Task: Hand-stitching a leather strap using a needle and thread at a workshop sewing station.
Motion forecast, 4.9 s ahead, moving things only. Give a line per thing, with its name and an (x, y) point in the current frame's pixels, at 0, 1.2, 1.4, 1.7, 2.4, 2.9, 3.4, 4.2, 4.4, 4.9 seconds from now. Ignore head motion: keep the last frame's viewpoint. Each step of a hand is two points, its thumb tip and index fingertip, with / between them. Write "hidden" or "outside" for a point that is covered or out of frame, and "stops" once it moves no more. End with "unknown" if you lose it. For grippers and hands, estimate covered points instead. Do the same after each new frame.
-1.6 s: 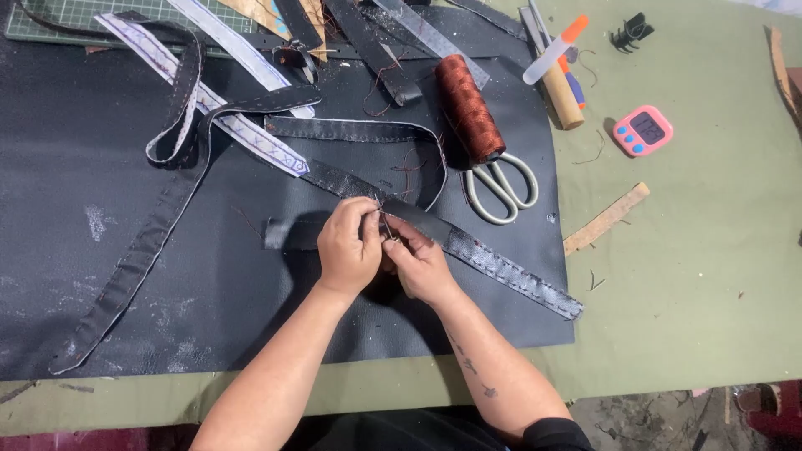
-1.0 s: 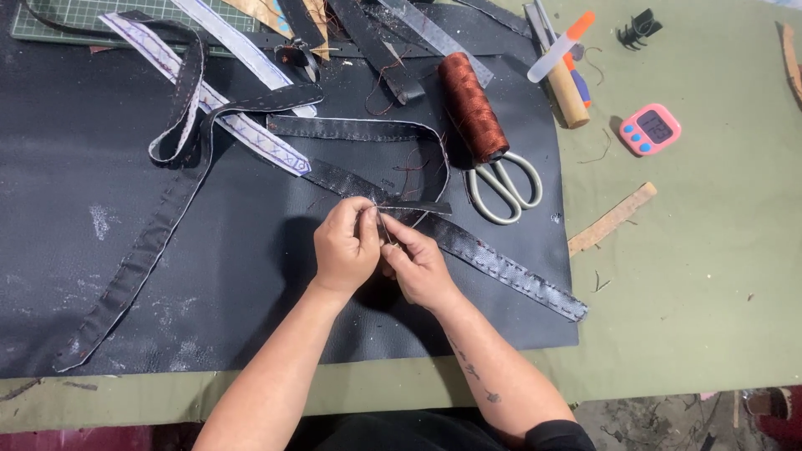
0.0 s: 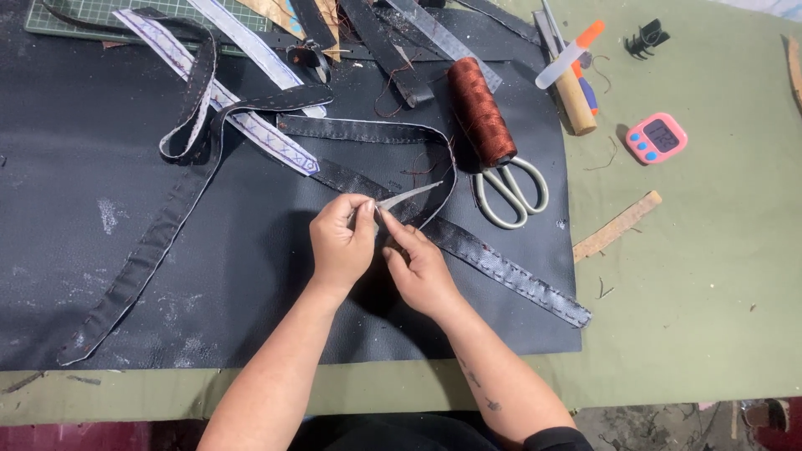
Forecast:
black leather strap with grey underside: (382, 205) (386, 207) (388, 206) (385, 206) (385, 201) (393, 207) (389, 206) (396, 213) (410, 228) (411, 261)
stitching awl with wooden handle: (399, 248) (400, 243) (400, 243) (398, 245) (401, 247) (404, 243) (402, 247) (427, 259) (435, 259) (437, 269)
left hand: (366, 201)/(373, 206) (365, 197)/(375, 205) (367, 196)/(376, 205) (363, 195)/(371, 203) (363, 196)/(372, 204) (377, 205)/(380, 206) (379, 205)/(379, 206) (381, 211)/(388, 209) (397, 221)/(407, 224) (405, 232)/(410, 235)
right hand: (387, 251)/(382, 209) (390, 246)/(392, 226) (390, 248)/(393, 231) (389, 248)/(391, 231) (390, 247)/(391, 231) (391, 245)/(399, 231) (387, 247)/(395, 232) (411, 230)/(412, 215) (446, 213)/(428, 203) (414, 246)/(405, 239)

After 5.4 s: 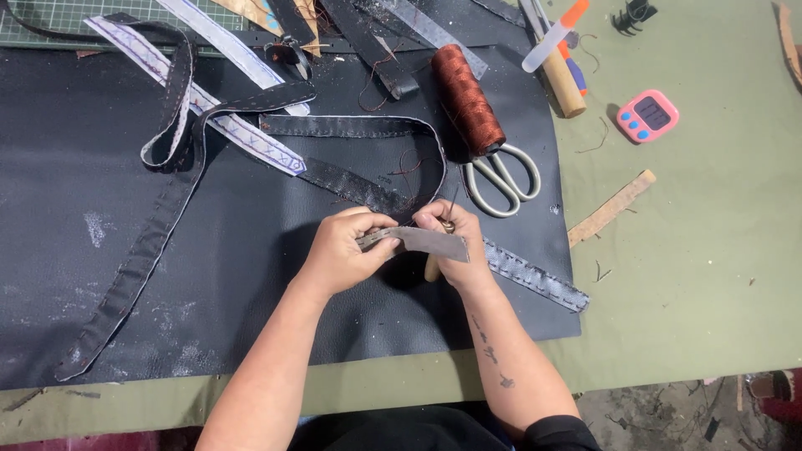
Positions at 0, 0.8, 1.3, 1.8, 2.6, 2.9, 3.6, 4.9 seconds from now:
black leather strap with grey underside: (407, 237) (365, 200) (364, 191) (367, 193) (370, 203) (381, 207) (388, 199) (383, 233)
stitching awl with wooden handle: (442, 238) (412, 228) (384, 235) (386, 234) (392, 244) (396, 248) (392, 257) (392, 255)
length of reddish-brown thread: hidden hidden (406, 200) (406, 200) (406, 200) (406, 200) (406, 200) (386, 200)
left hand: (392, 239)/(397, 227) (357, 205)/(360, 187) (349, 198)/(354, 188) (351, 201)/(356, 189) (360, 203)/(365, 204) (369, 207)/(374, 210) (373, 205)/(374, 192) (372, 215)/(369, 216)
right hand: (413, 217)/(412, 224) (393, 229)/(412, 196) (379, 241)/(372, 214) (382, 241)/(374, 215) (383, 245)/(372, 219) (386, 241)/(374, 213) (383, 242)/(372, 218) (393, 262)/(380, 244)

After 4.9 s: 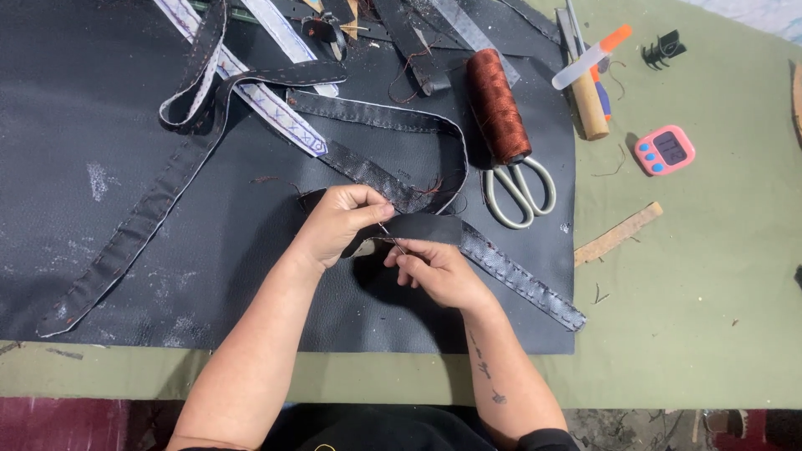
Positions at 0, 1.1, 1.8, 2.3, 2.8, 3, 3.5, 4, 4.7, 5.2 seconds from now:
black leather strap with grey underside: (399, 229) (418, 222) (423, 223) (424, 224) (418, 217) (415, 213) (406, 200) (402, 191) (399, 192) (410, 200)
stitching awl with wooden handle: (403, 253) (420, 262) (424, 266) (423, 265) (420, 270) (416, 270) (413, 266) (407, 267) (409, 265) (422, 260)
left hand: (392, 210)/(389, 211) (393, 214)/(407, 198) (408, 223)/(404, 221) (404, 225)/(404, 219) (397, 213)/(401, 216) (395, 210)/(398, 219) (403, 210)/(399, 196) (393, 194)/(398, 208) (387, 194)/(384, 210) (412, 226)/(409, 196)
right hand: (404, 260)/(392, 241) (411, 251)/(395, 225) (413, 255)/(396, 232) (416, 255)/(399, 229) (411, 259)/(397, 227) (408, 260)/(390, 227) (400, 246)/(389, 211) (395, 250)/(385, 212) (395, 253)/(386, 214) (408, 239)/(404, 209)

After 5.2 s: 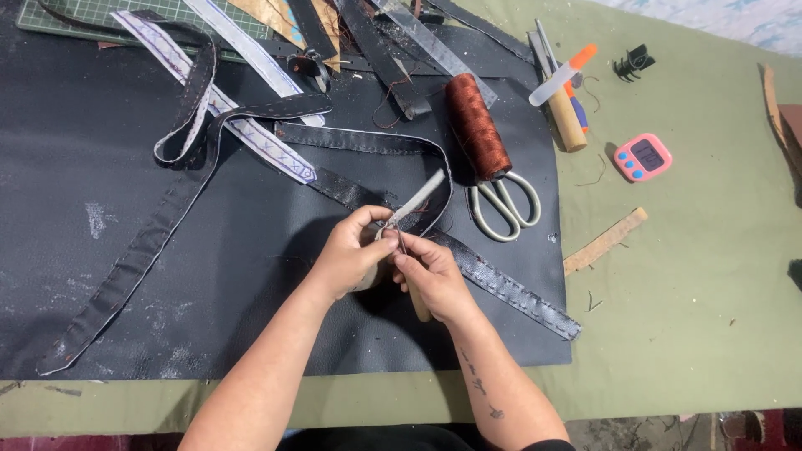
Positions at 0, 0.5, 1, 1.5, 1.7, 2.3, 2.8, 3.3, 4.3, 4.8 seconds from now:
black leather strap with grey underside: (396, 218) (386, 226) (326, 193) (240, 171) (301, 182) (157, 150) (404, 231) (425, 220) (370, 190) (374, 188)
stitching awl with wooden handle: (411, 276) (455, 262) (522, 244) (590, 243) (590, 279) (720, 398) (558, 331) (433, 254) (384, 255) (381, 257)
length of reddish-brown thread: (417, 207) (416, 207) (422, 198) (429, 216) (439, 233) (455, 276) (446, 285) (518, 323) stops
left hand: (399, 243)/(396, 215) (387, 232)/(392, 220) (324, 192)/(323, 175) (240, 175)/(242, 172) (288, 186)/(295, 188) (124, 188)/(121, 163) (382, 242)/(386, 223) (379, 230)/(383, 224) (335, 224)/(337, 208) (334, 219)/(342, 209)
right hand: (396, 257)/(392, 228) (447, 236)/(441, 206) (529, 217)/(533, 186) (610, 222)/(630, 202) (592, 264)/(598, 238) (726, 341)/(790, 334) (548, 276)/(557, 247) (429, 218)/(430, 225) (375, 259)/(368, 231) (374, 262)/(365, 234)

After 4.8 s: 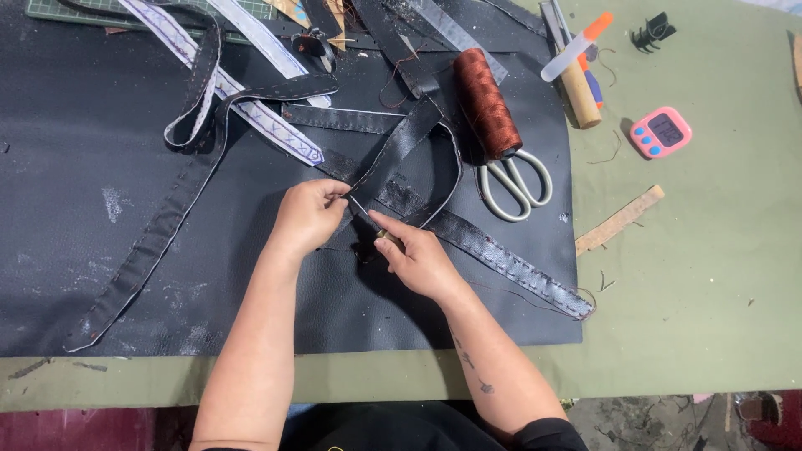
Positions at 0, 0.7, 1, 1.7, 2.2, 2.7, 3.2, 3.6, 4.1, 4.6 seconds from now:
black leather strap with grey underside: (380, 169) (381, 168) (386, 164) (395, 157) (397, 155) (396, 169) (410, 180) (406, 186) (410, 172) (409, 179)
stitching awl with wooden handle: (387, 238) (387, 239) (389, 239) (398, 241) (399, 242) (395, 227) (391, 233) (396, 231) (406, 217) (402, 219)
length of reddish-brown thread: (520, 296) (520, 296) (520, 296) (520, 296) (520, 296) (520, 296) (520, 296) (514, 303) (298, 189) hidden
left hand: (340, 200)/(348, 191) (343, 201)/(352, 190) (354, 194)/(359, 195) (366, 195)/(363, 198) (370, 196)/(367, 200) (369, 186)/(367, 182) (381, 212)/(389, 203) (376, 210)/(380, 208) (203, 198)/(210, 164) unknown
right hand: (380, 242)/(371, 215) (381, 242)/(370, 216) (381, 243)/(372, 216) (386, 241)/(375, 214) (387, 239)/(376, 213) (389, 228)/(382, 202) (381, 236)/(376, 221) (387, 228)/(379, 209) (401, 213)/(393, 195) (398, 217)/(393, 194)

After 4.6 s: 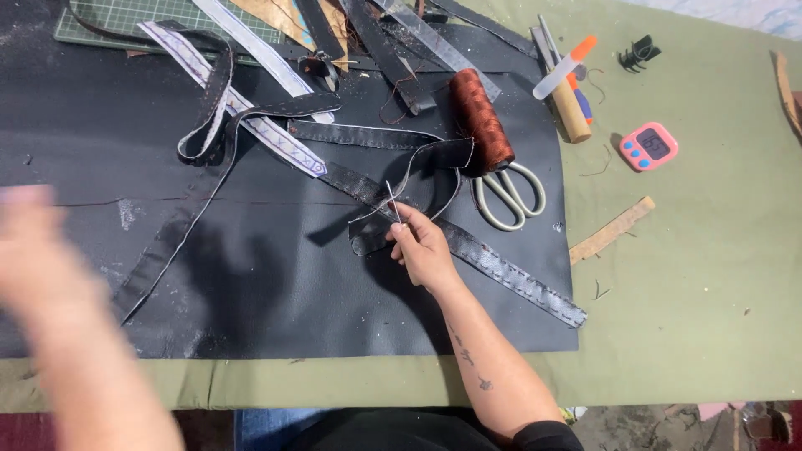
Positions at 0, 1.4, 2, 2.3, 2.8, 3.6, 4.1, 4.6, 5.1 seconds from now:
black leather strap with grey underside: (407, 190) (393, 192) (389, 187) (391, 187) (393, 185) (402, 184) (399, 187) (403, 182) (403, 190)
stitching awl with wooden handle: (401, 228) (394, 241) (395, 240) (400, 243) (396, 235) (395, 235) (399, 253) (400, 249) (409, 264)
right hand: (397, 226)/(392, 205) (390, 237)/(378, 228) (389, 237)/(378, 226) (394, 230)/(383, 218) (391, 229)/(384, 213) (389, 231)/(384, 213) (392, 238)/(380, 211) (393, 244)/(381, 208) (396, 248)/(374, 219)

